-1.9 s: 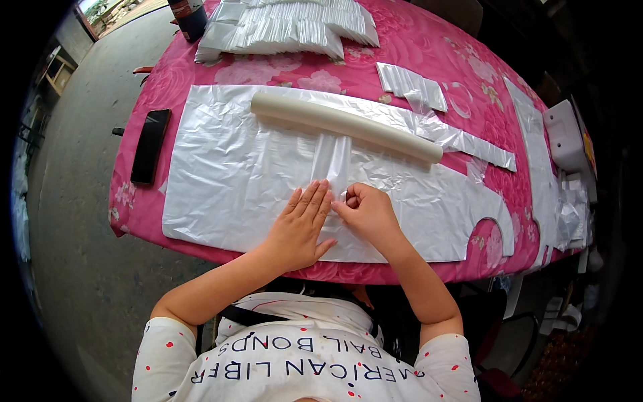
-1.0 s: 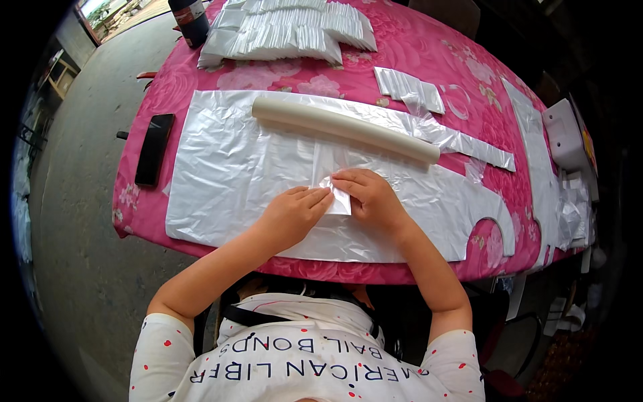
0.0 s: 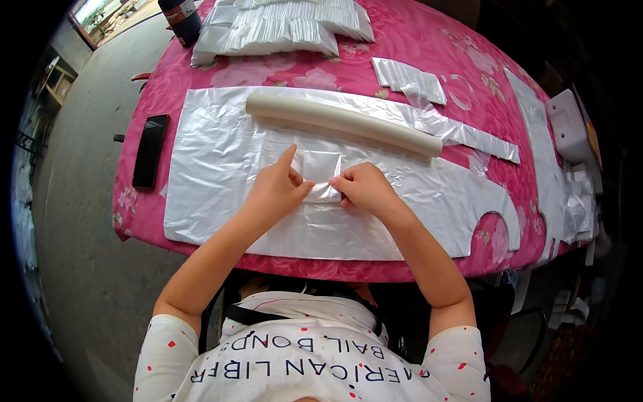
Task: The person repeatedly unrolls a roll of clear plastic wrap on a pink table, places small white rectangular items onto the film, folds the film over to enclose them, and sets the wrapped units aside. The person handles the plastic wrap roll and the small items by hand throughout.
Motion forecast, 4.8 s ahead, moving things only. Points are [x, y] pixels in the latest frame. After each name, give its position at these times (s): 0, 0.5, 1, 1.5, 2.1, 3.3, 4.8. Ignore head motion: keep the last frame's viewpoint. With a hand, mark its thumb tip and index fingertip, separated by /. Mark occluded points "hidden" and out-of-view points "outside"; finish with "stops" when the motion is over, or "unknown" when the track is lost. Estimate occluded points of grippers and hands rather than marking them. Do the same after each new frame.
white cylindrical roll: [345, 121] [345, 121] [345, 121] [345, 121] [345, 121] [345, 121] [374, 201]
folded white plastic bag: [321, 177] [332, 175] [321, 177] [386, 128] [437, 91] [443, 95] [443, 95]
left hand: [308, 184]/[293, 147] [344, 213]/[325, 157] [324, 219]/[306, 164] [254, 276]/[263, 277] [281, 284]/[285, 269] [291, 283]/[297, 267] [389, 253]/[397, 217]
right hand: [334, 181]/[339, 194] [335, 184]/[340, 196] [334, 191]/[342, 174] [236, 285]/[227, 254] [443, 91]/[441, 95] [505, 144]/[506, 144] [502, 209]/[508, 202]

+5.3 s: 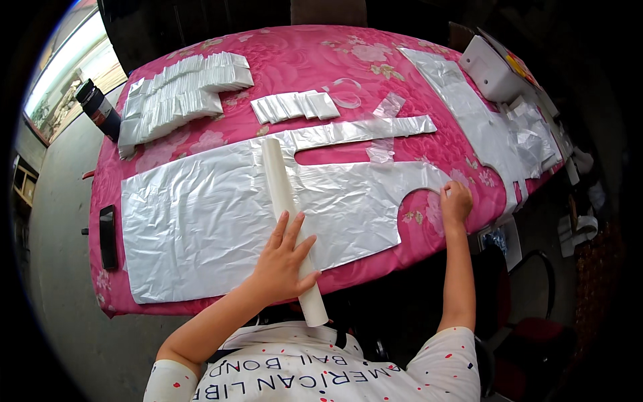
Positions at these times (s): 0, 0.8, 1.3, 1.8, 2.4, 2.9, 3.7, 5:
white cylindrical roll: [292, 229] [291, 229] [298, 231] [295, 235] [292, 234] [292, 234] [302, 238] [227, 246]
thin translucent plastic bag: [264, 213] [250, 220] [245, 217] [249, 216] [255, 212] [244, 206] [251, 210] [202, 221]
left hand: [315, 274]/[312, 240] [176, 252]/[178, 250] [209, 238]/[214, 213] [282, 236]/[275, 205] [281, 238]/[274, 204] [284, 238]/[276, 205] [250, 217]/[257, 202] [162, 225]/[177, 220]
right hand: [444, 188]/[448, 188] [304, 311]/[323, 293] [310, 312]/[319, 304] [308, 289]/[325, 288] [352, 108]/[343, 101] [159, 232]/[155, 217] [300, 173]/[287, 150] [212, 308]/[188, 283]

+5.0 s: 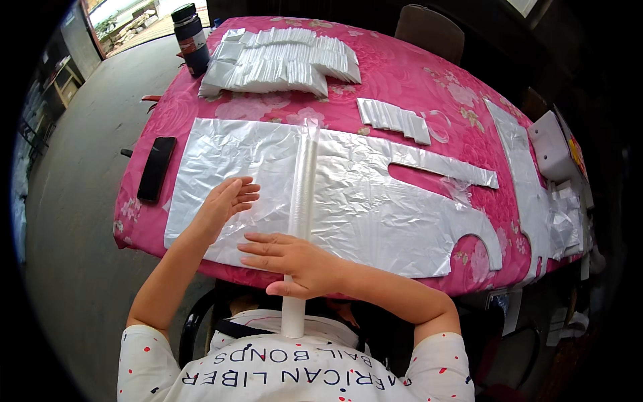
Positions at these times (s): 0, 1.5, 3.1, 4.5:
white cylindrical roll: [299, 227] [192, 214] [254, 282] [302, 227]
thin translucent plastic bag: [291, 196] [193, 190] [279, 241] [321, 201]
left hand: [234, 182]/[248, 182] [202, 299]/[196, 265] [240, 319]/[248, 310] [309, 308]/[316, 265]
right hand: [269, 285]/[249, 252] [175, 190]/[202, 160] [324, 180]/[325, 184] [337, 207]/[337, 181]

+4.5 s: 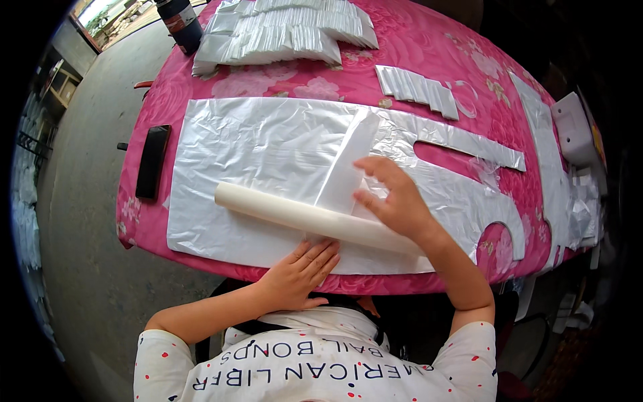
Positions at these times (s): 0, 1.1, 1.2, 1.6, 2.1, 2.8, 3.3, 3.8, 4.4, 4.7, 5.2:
white cylindrical roll: [320, 220] [350, 152] [354, 131] stops
thin translucent plastic bag: [340, 183] [334, 202] [334, 202] [332, 210] [329, 226] [337, 183] [337, 184] [334, 225] [339, 192] [343, 193] [335, 193]
left hand: [327, 301]/[335, 256] [322, 285]/[344, 265] [317, 285]/[342, 267] [306, 287]/[330, 271] [308, 262]/[327, 236] [333, 240]/[334, 198] [324, 217]/[333, 187] [314, 248]/[329, 221] [333, 213]/[335, 171] [357, 226]/[339, 170] [320, 255]/[306, 201]
right hand: [358, 193]/[359, 163] [373, 166]/[365, 140] [372, 147]/[364, 120] [371, 196]/[349, 174] [346, 241]/[332, 228] [345, 199]/[350, 209] [355, 205]/[345, 183] [352, 232]/[344, 224] [351, 195]/[356, 209] [350, 196]/[353, 208] [399, 268]/[407, 261]

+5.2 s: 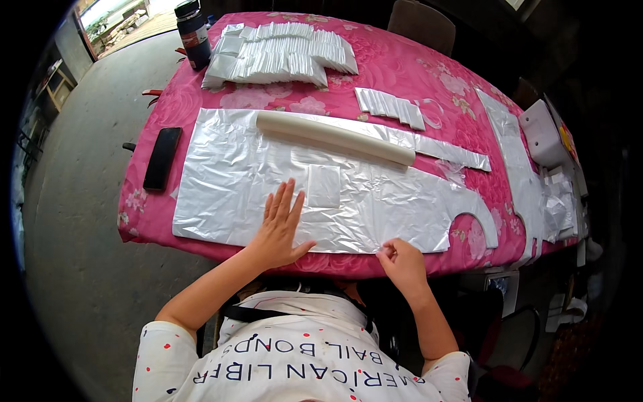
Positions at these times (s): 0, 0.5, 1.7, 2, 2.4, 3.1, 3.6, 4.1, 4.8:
left hand: [310, 244]/[298, 193] [215, 296]/[198, 267] [207, 319]/[194, 309] [206, 337]/[191, 333] [202, 297]/[194, 303] [209, 280]/[201, 287] [207, 287]/[199, 292] [208, 282]/[200, 289] [263, 282]/[270, 274]
right hand: [380, 255]/[386, 249] [372, 324]/[382, 319] [379, 343]/[397, 326] [376, 358]/[390, 344] [380, 329]/[392, 328] [385, 318]/[396, 312] [383, 322]/[394, 319] [385, 320]/[395, 317] [333, 239]/[331, 218]

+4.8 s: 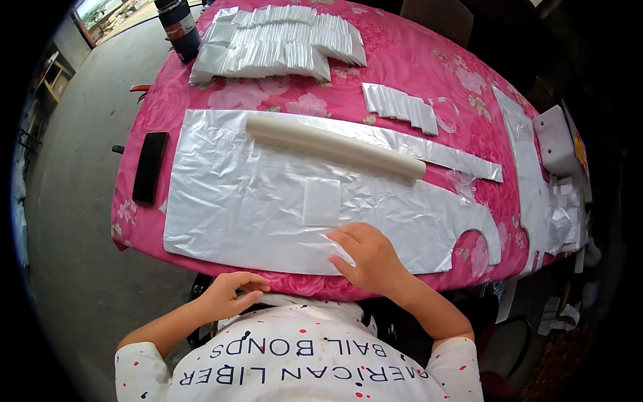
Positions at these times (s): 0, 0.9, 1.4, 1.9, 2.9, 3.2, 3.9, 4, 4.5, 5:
white cylindrical roll: [337, 146] [337, 146] [337, 146] [343, 157] [353, 229] [358, 230] [353, 228] stops
thin translucent plastic bag: [321, 202] [404, 133] [429, 112] [441, 117] stops
thin translucent plastic bag: [294, 193] [294, 193] [294, 193] [294, 193] [294, 193] [342, 200] [322, 201] [325, 197] [328, 188] [326, 185]
left hand: [259, 296]/[266, 287] [256, 283]/[252, 278] [278, 265]/[278, 245] [315, 255]/[324, 229] [361, 260]/[365, 221] [367, 264]/[370, 226] outside outside [341, 241]/[347, 223] [348, 240]/[349, 234]
right hand: [331, 262]/[330, 238] [266, 272]/[256, 265] [431, 116]/[439, 115] [371, 186]/[376, 157] [472, 223]/[479, 211] [487, 231]/[490, 224] [443, 240]/[449, 234] [416, 246]/[421, 239] [363, 254]/[365, 248] [354, 318]/[346, 302]

